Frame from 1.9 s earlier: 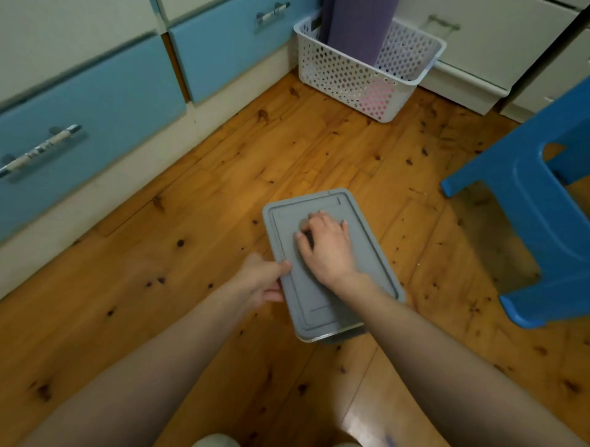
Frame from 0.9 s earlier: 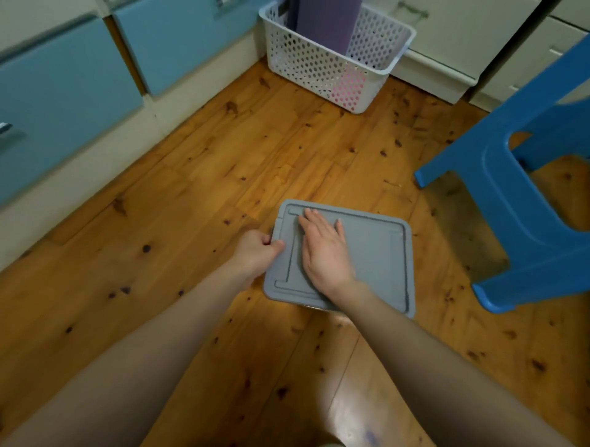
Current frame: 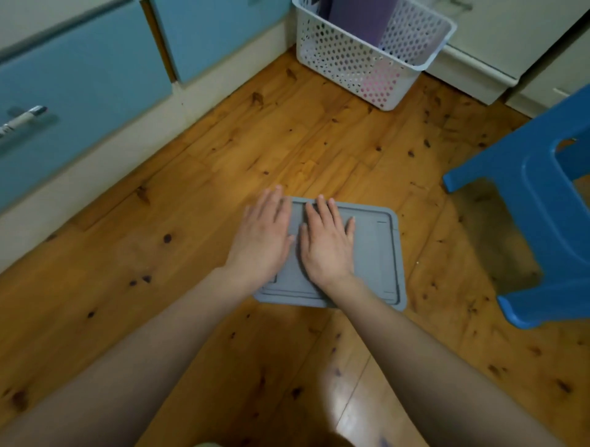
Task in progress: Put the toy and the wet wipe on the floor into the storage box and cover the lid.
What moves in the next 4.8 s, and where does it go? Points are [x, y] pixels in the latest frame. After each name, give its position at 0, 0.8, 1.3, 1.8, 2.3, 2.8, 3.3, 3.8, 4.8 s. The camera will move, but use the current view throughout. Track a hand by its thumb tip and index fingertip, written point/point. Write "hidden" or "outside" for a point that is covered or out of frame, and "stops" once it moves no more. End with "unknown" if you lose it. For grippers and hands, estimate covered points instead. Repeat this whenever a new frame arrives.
left hand: [290, 232]/[284, 194] [347, 249]/[344, 216] [341, 246]/[343, 215] [287, 224]/[292, 199] [281, 234]/[278, 240] [280, 236]/[269, 231] [328, 234]/[324, 201] [350, 246]/[351, 224] [361, 247]/[361, 211]
right hand: [305, 224]/[309, 198] [354, 238]/[369, 216] [348, 233]/[351, 210] [306, 232]/[320, 206] [291, 246]/[312, 209] [290, 245]/[310, 209] [336, 229]/[328, 211] [360, 241]/[354, 223] [382, 259]/[387, 264]

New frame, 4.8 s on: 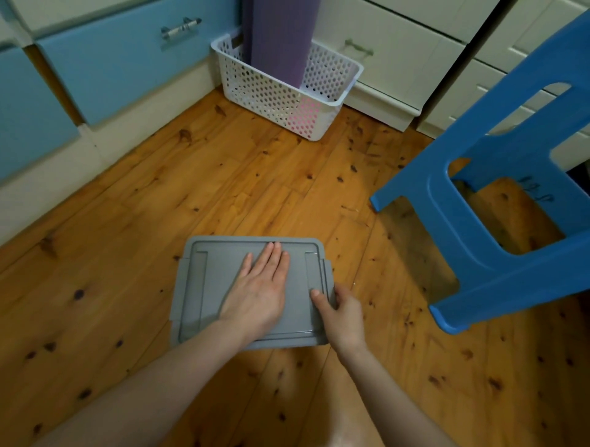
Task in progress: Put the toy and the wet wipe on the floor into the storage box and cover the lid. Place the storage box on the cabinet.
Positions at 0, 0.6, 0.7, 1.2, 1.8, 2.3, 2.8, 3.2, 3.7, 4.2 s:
storage box with gray lid: [253, 291] [253, 290] [254, 290] [253, 290] [253, 293] [253, 292] [241, 230] outside hidden hidden
left hand: [289, 279]/[286, 242] [301, 288]/[292, 247] [302, 290]/[292, 247] [301, 292]/[292, 249] [302, 291]/[285, 252] [194, 296]/[185, 303] [134, 212]/[129, 213] unknown
right hand: [312, 288]/[317, 292] [312, 290]/[319, 284] [313, 289]/[318, 282] [307, 292]/[313, 280] [310, 313]/[322, 305] [309, 303]/[311, 293] [316, 261]/[315, 255] outside/[473, 3] unknown

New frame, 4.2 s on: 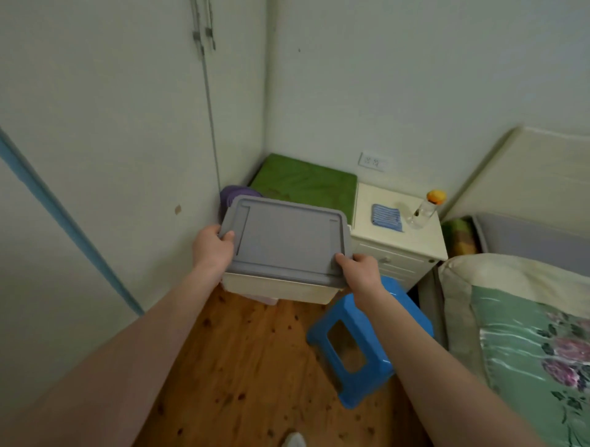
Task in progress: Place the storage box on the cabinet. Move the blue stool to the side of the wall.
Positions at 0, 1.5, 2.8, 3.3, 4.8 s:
storage box with gray lid: [286, 247] [306, 114] [301, 144] [302, 142] [321, 149]
left hand: [228, 229]/[228, 233] [277, 122]/[275, 123] [279, 150]/[275, 149] [280, 147]/[276, 147] [350, 221]/[344, 219]
right hand: [337, 256]/[336, 263] [327, 138]/[327, 143] [316, 162]/[317, 165] [317, 159]/[318, 163] [372, 235]/[367, 242]

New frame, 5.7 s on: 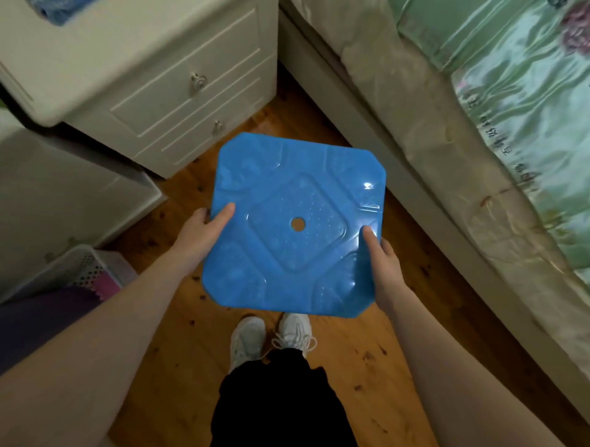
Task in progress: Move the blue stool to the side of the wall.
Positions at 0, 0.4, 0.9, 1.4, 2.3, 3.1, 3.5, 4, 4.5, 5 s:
blue plastic stool: [297, 226] [301, 223] [398, 165] hidden hidden hidden hidden hidden hidden hidden
left hand: [235, 204]/[231, 211] [228, 193]/[233, 198] outside/[127, 41] unknown
right hand: [364, 226]/[364, 233] [385, 218]/[381, 225] outside/[559, 180] unknown

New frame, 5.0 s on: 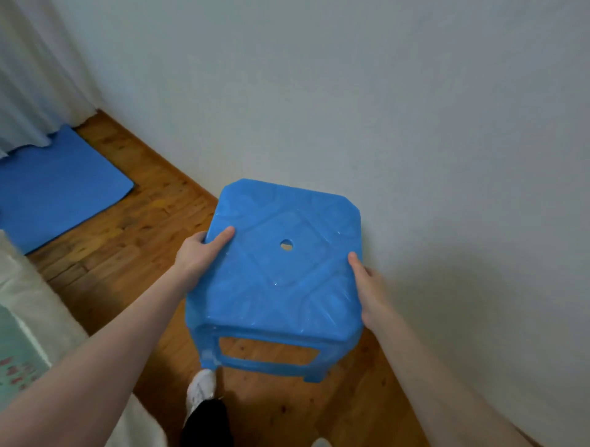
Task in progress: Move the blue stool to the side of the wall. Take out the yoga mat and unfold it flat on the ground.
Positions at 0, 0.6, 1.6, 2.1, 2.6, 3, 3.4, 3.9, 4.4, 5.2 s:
blue plastic stool: [279, 267] [266, 248] [276, 257] [273, 253] [271, 254] [266, 263] [266, 263] hidden hidden hidden
left hand: [233, 225]/[227, 240] [246, 216]/[240, 223] [259, 239]/[255, 241] [258, 232]/[255, 234] [258, 236]/[250, 237] [289, 223]/[284, 216] [359, 180]/[362, 181] outside unknown
right hand: [347, 254]/[339, 266] [315, 268]/[313, 282] [304, 272]/[307, 277] [300, 270]/[303, 276] [298, 270]/[305, 278] [331, 247]/[338, 258] [401, 216]/[403, 239] outside unknown

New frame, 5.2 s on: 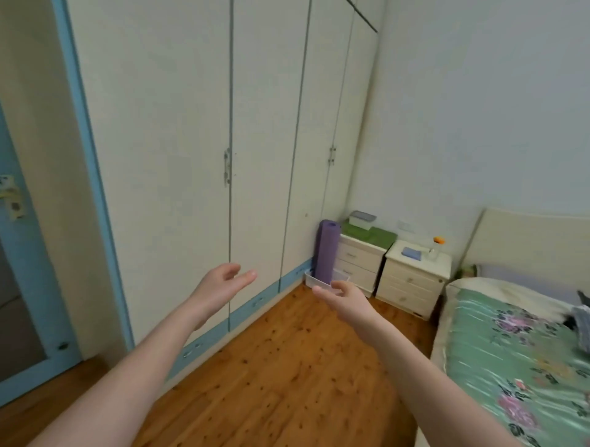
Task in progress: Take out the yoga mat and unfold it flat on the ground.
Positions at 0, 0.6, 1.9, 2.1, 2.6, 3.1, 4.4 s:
rolled purple yoga mat: [326, 251] [326, 251] [326, 251] [326, 251] [322, 254] [326, 261] [325, 229]
left hand: [257, 270]/[242, 264] [320, 216]/[312, 217] [334, 205]/[330, 209] [332, 211]/[324, 216] [331, 224]/[323, 230] [332, 232]/[324, 234] [339, 201]/[333, 201]
right hand: [311, 286]/[328, 279] [351, 222]/[361, 225] [351, 203]/[354, 208] [349, 208]/[350, 212] [334, 220]/[334, 223] [331, 228]/[325, 228] [342, 199]/[338, 198]

